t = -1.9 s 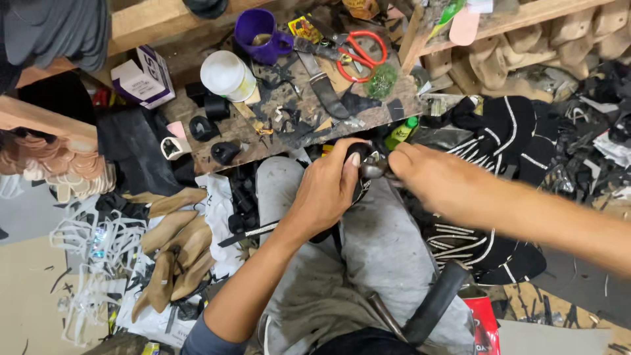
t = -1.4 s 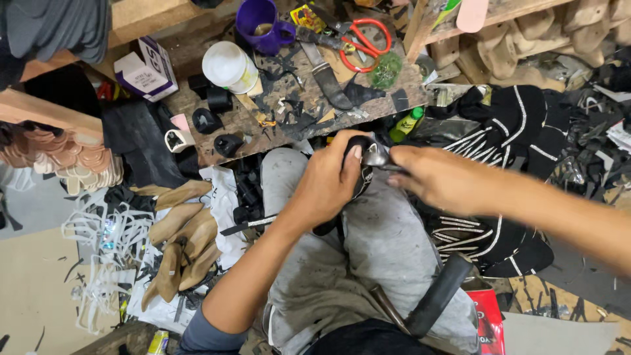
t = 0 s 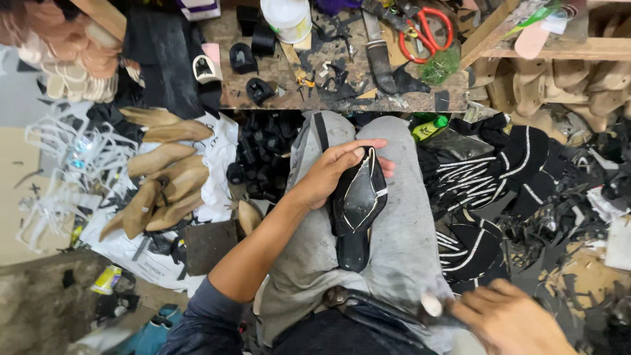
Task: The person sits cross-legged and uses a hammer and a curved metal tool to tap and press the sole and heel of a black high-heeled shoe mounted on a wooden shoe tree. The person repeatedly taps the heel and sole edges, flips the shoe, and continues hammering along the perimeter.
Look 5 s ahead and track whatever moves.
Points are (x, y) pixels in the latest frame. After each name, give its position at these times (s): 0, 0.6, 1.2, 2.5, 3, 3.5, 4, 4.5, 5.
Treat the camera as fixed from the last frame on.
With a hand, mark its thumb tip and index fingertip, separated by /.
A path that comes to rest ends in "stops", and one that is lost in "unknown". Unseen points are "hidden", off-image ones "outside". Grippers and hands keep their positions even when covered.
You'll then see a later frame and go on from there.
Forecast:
black shoe on wooden last: (357, 207) (370, 216) (362, 212) (351, 182) (346, 174) (354, 180) (349, 178) (360, 174) (401, 202)
black-handled hammer with curved metal head: (439, 314) (461, 162) (414, 183) (587, 222) (466, 186) (500, 214) (427, 200) (422, 302) (435, 311)
left hand: (362, 153)/(386, 146) (383, 165)/(403, 162) (367, 148)/(387, 147) (368, 194)/(360, 167) (369, 186)/(363, 159) (377, 189)/(365, 161) (377, 187)/(371, 156) (383, 187)/(369, 151) (367, 190)/(384, 120)
right hand: (476, 333)/(449, 295) (411, 188)/(410, 164) (381, 180)/(377, 163) (477, 210)/(477, 205) (415, 202)/(424, 187) (422, 199)/(419, 204) (392, 217)/(397, 203) (427, 289)/(424, 274) (416, 257)/(392, 205)

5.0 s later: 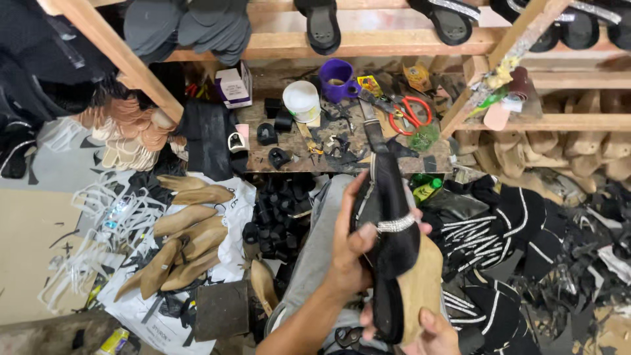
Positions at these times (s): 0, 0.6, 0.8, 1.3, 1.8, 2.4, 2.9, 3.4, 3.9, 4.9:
black shoe on wooden last: (396, 247) (370, 257) (366, 251) (357, 221) (351, 174) (367, 180) (363, 191) (350, 187) (365, 196) (369, 186)
metal lasting pincers: (355, 338) (355, 338) (355, 338) (355, 338) (363, 323) (372, 305) (397, 165) (371, 165) (405, 210) (405, 185)
black-handled hammer with curved metal head: (430, 345) (435, 328) stops
left hand: (362, 228)/(375, 178) (320, 184)/(385, 188) (314, 177)/(375, 176) (315, 178)/(337, 156) (352, 157)/(344, 141) (351, 169)/(350, 139) (357, 180)/(359, 155) (346, 178)/(339, 153) (354, 177)/(365, 154) (359, 172)/(366, 151)
right hand: (417, 302)/(393, 256) (369, 328)/(397, 283) (375, 328)/(399, 280) (416, 259)/(374, 256) (356, 339)/(351, 327) (374, 302)/(366, 298) (374, 178)/(398, 170) (356, 179)/(374, 169) (403, 235)/(398, 231) (396, 211)/(399, 210)

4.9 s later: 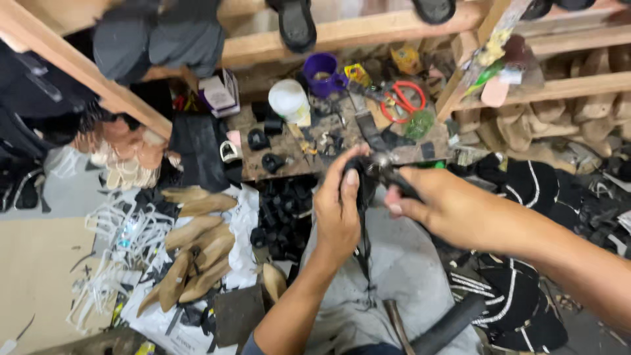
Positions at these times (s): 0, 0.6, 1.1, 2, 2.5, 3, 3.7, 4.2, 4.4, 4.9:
black shoe on wooden last: (361, 185) (355, 191) (350, 190) (351, 189) (352, 189) (354, 201) (351, 209) (356, 211) (355, 208) (350, 209)
metal lasting pincers: (396, 181) (382, 183) (376, 189) (371, 188) (376, 171) (399, 205) (372, 224) (373, 225) (373, 220) (367, 220)
left hand: (349, 172)/(355, 148) (338, 178)/(347, 156) (336, 175)/(344, 154) (346, 172)/(346, 137) (344, 183)/(333, 138) (343, 195)/(326, 144) (346, 209)/(344, 155) (347, 210)/(347, 155) (341, 212)/(343, 157) (338, 212)/(340, 159)
right hand: (392, 208)/(396, 206) (380, 212)/(382, 205) (372, 206)/(380, 191) (387, 210)/(383, 196) (357, 187)/(369, 165) (389, 231)/(392, 225) (384, 232)/(384, 223) (383, 240)/(384, 233) (395, 239)/(393, 230) (386, 242)/(385, 228)

